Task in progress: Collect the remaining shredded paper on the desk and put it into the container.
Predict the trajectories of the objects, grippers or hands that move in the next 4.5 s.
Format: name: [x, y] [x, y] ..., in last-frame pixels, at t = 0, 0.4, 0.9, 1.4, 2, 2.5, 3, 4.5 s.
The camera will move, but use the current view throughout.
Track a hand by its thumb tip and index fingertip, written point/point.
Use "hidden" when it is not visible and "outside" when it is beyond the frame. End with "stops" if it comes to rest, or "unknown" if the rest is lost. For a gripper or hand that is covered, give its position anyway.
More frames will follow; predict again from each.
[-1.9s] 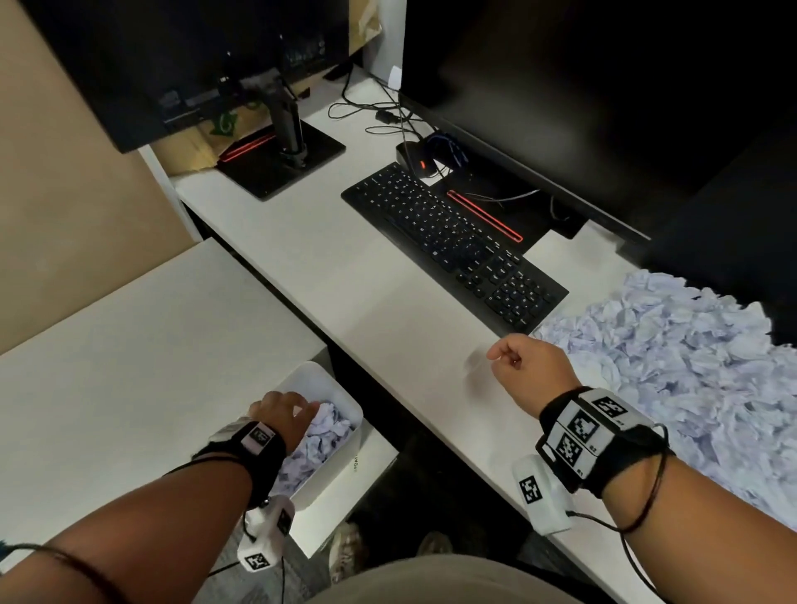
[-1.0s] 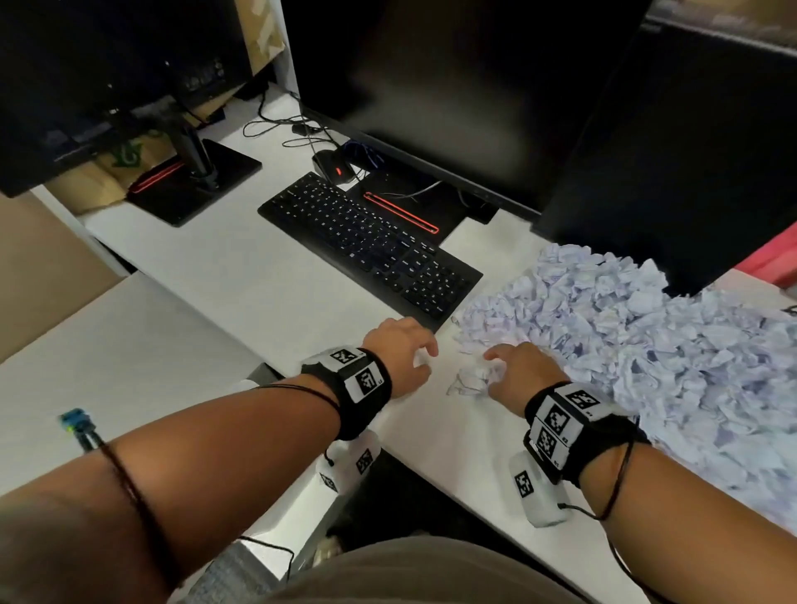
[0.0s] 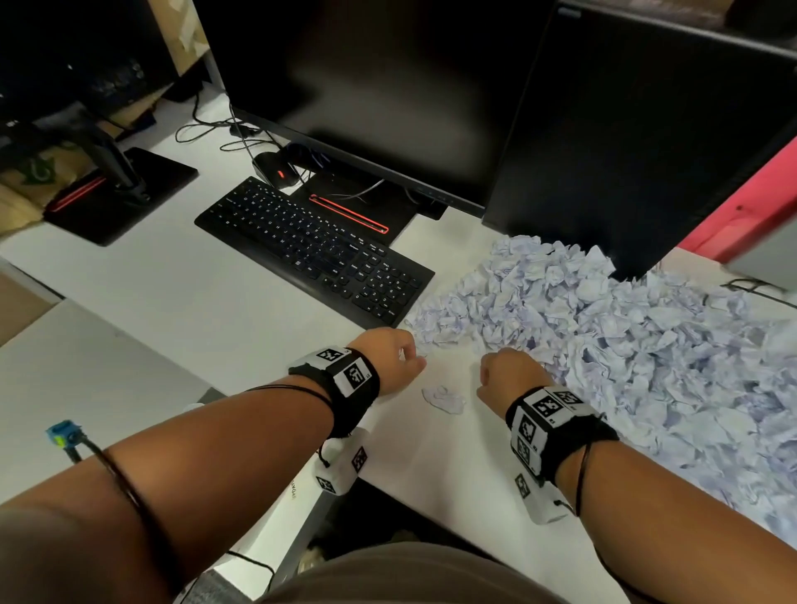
handful of crumpled white paper scraps: [405, 354] [420, 337] [414, 371] [418, 353] [424, 331] [408, 350] [399, 342] [402, 341]
handful of crumpled white paper scraps: [449, 374] [455, 362] [440, 411] [459, 395] [482, 376] [485, 345] [458, 369] [422, 379]
left hand: [419, 353]/[410, 361] [412, 332]/[422, 325] [424, 377]/[413, 366] [400, 338]/[426, 333] [429, 344]/[423, 315] [411, 359]/[398, 350] [405, 352]/[407, 358] [403, 347]/[403, 349]
right hand: [487, 381]/[485, 374] [486, 373]/[458, 357] [429, 426]/[434, 406] [432, 425]/[439, 421] [486, 379]/[478, 357] [490, 348]/[494, 350] [440, 384]/[458, 366] [413, 395]/[408, 363]

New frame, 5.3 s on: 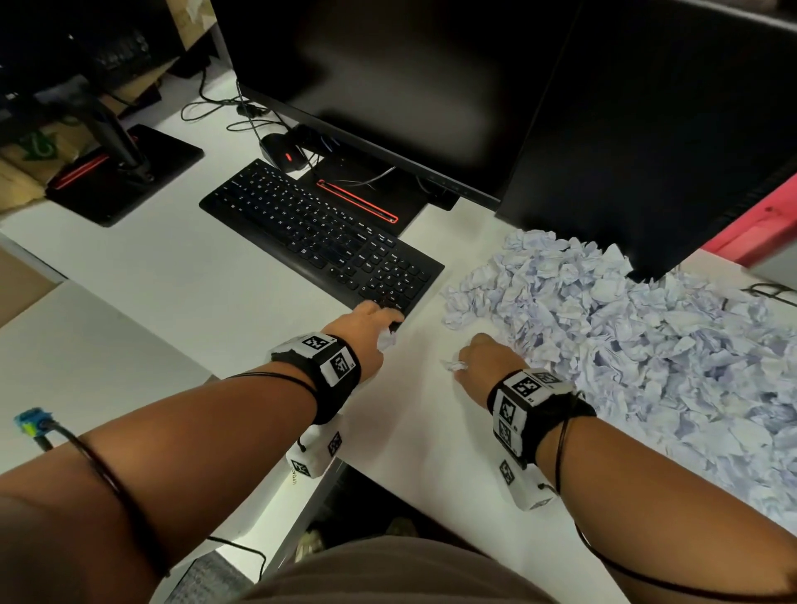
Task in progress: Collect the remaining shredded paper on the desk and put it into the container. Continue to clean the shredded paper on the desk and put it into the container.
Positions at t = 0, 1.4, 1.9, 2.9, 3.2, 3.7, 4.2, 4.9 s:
handful of crumpled white paper scraps: [386, 339] [131, 459] hidden hidden hidden hidden hidden hidden
handful of crumpled white paper scraps: [455, 365] [168, 444] [171, 443] hidden hidden hidden hidden hidden
handful of crumpled white paper scraps: hidden hidden hidden hidden hidden [464, 316] [469, 341] [469, 334]
handful of crumpled white paper scraps: hidden hidden hidden hidden hidden [594, 361] [571, 366] [537, 346]
left hand: [374, 348]/[398, 320] [140, 465]/[135, 463] [137, 454]/[150, 459] [378, 345]/[380, 314] [462, 355]/[467, 323] [450, 327]/[465, 302] [451, 348]/[454, 347] [458, 331]/[467, 338]
right hand: [460, 368]/[464, 369] [152, 453]/[176, 432] [150, 456]/[171, 429] [461, 353]/[474, 338] [570, 377]/[614, 348] [584, 371]/[594, 368] [562, 372]/[576, 363] [521, 356]/[545, 338]

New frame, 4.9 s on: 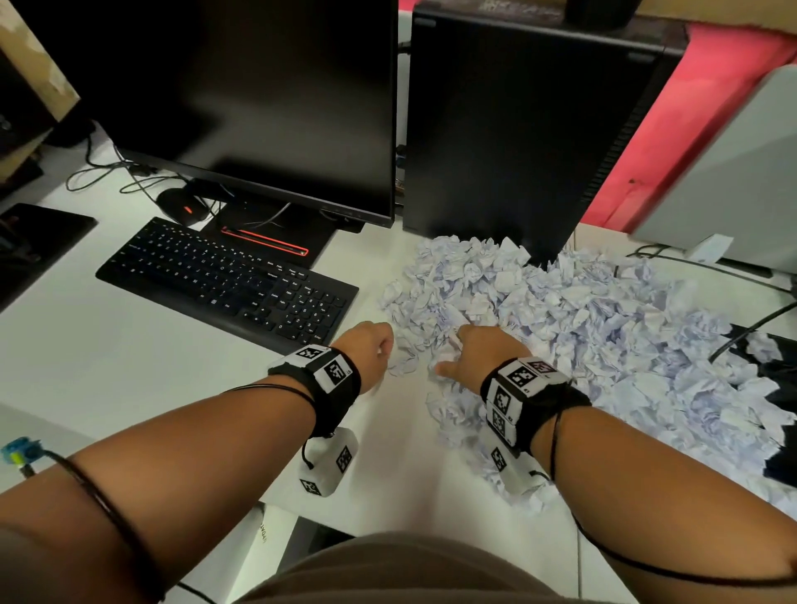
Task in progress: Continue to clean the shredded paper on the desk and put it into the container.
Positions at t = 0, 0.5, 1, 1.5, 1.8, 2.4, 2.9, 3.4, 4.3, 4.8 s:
handful of crumpled white paper scraps: [385, 350] [401, 369] hidden hidden hidden [383, 331] [378, 313] [376, 299] [385, 295] [389, 294]
handful of crumpled white paper scraps: [452, 347] [460, 310] [435, 387] [444, 330] [442, 306] [432, 307] [439, 300] [399, 370] [400, 325] [405, 331]
left hand: [375, 350]/[384, 355] [407, 388]/[395, 365] [380, 356]/[364, 367] [372, 331]/[368, 346] [366, 324]/[369, 337] [378, 306]/[386, 315] [370, 293]/[362, 298] [372, 292]/[366, 295] [376, 329]/[380, 301] [387, 304]/[384, 251]
right hand: [437, 361]/[459, 338] [453, 314]/[454, 323] [422, 417]/[436, 381] [435, 335]/[448, 342] [437, 308]/[432, 298] [424, 302]/[432, 297] [434, 306]/[428, 297] [397, 384]/[399, 361] [398, 332]/[397, 296] [405, 341]/[411, 312]

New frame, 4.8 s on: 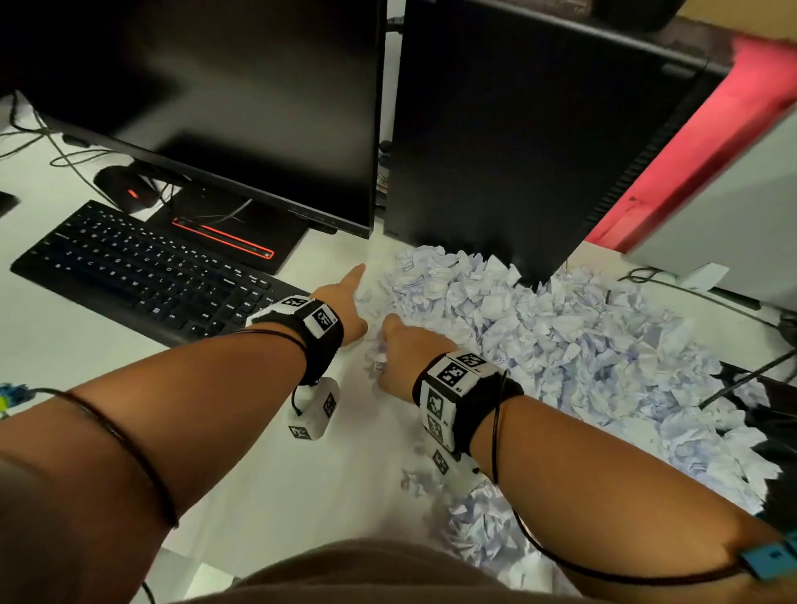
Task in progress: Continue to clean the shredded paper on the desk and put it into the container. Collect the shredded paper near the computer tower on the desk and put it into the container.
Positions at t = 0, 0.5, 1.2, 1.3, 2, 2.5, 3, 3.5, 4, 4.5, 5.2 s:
handful of crumpled white paper scraps: [364, 311] [349, 345] [255, 400] [233, 402] outside outside hidden hidden hidden hidden hidden
handful of crumpled white paper scraps: [379, 359] [380, 366] [348, 374] [332, 367] outside outside outside hidden hidden hidden hidden
handful of crumpled white paper scraps: hidden hidden hidden hidden hidden hidden hidden hidden hidden [399, 389] [403, 359]
left hand: [360, 323]/[360, 261] [349, 349]/[351, 344] [256, 408]/[271, 399] [235, 409]/[250, 402] outside outside outside outside [204, 411]/[214, 384] [333, 385]/[358, 347] [350, 358]/[352, 366]
right hand: [377, 372]/[386, 337] [375, 370]/[380, 353] [353, 395]/[351, 381] [333, 378]/[331, 359] outside outside outside/[1, 581] outside [290, 422]/[304, 401] [416, 411]/[397, 387] [417, 362]/[397, 345]

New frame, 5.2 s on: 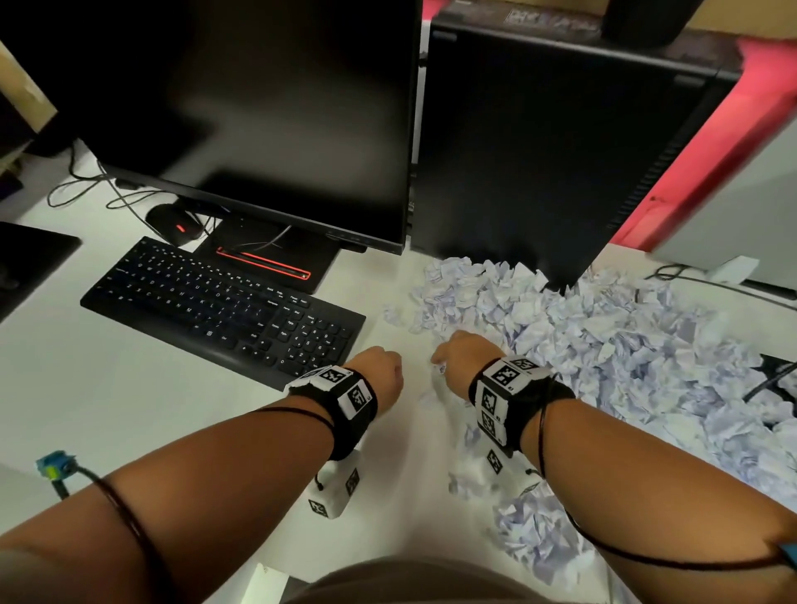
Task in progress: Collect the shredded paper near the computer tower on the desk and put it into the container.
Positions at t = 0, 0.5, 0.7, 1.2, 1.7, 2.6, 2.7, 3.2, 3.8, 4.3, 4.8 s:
handful of crumpled white paper scraps: hidden hidden [402, 319] [419, 315] [416, 326] [428, 321] [428, 320] [343, 346] outside outside hidden
handful of crumpled white paper scraps: [440, 367] [443, 348] [458, 313] [441, 334] [480, 299] [468, 329] [454, 320] [375, 309] [54, 581] [55, 597] hidden
left hand: [389, 369]/[390, 376] [422, 370]/[416, 369] [402, 314]/[399, 316] [420, 321]/[416, 300] [405, 330]/[412, 323] [429, 320]/[417, 328] [429, 318]/[419, 326] [340, 351]/[325, 367] outside outside outside
right hand: [454, 369]/[432, 354] [443, 362]/[449, 350] [467, 320]/[450, 309] [439, 340]/[448, 338] [474, 305]/[475, 297] [463, 328]/[469, 328] [458, 317]/[465, 321] [385, 312]/[375, 290] [45, 595]/[68, 575] outside/[56, 568] [78, 582]/[69, 557]

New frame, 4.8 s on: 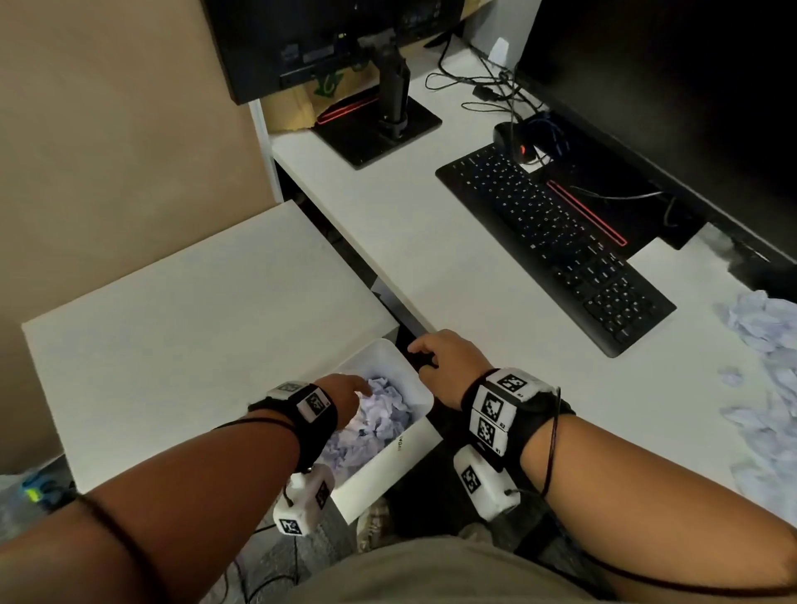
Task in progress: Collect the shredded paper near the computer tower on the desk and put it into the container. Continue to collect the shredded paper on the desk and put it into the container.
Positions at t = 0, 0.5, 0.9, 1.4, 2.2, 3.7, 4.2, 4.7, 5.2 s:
handful of crumpled white paper scraps: hidden hidden hidden hidden [792, 472] [740, 471] [752, 433] outside [782, 442]
handful of crumpled white paper scraps: hidden hidden hidden [757, 496] outside outside outside [765, 525] outside
left hand: [347, 394]/[365, 389] [437, 341]/[450, 332] [626, 387]/[642, 378] [724, 486]/[754, 461] [790, 470]/[790, 468] [750, 481]/[742, 464] [763, 447]/[753, 436] outside [779, 444]/[783, 430]
right hand: [421, 366]/[407, 346] [514, 367]/[508, 351] [750, 473]/[743, 450] [774, 527]/[747, 501] outside outside outside/[790, 505] [784, 542]/[759, 497] outside

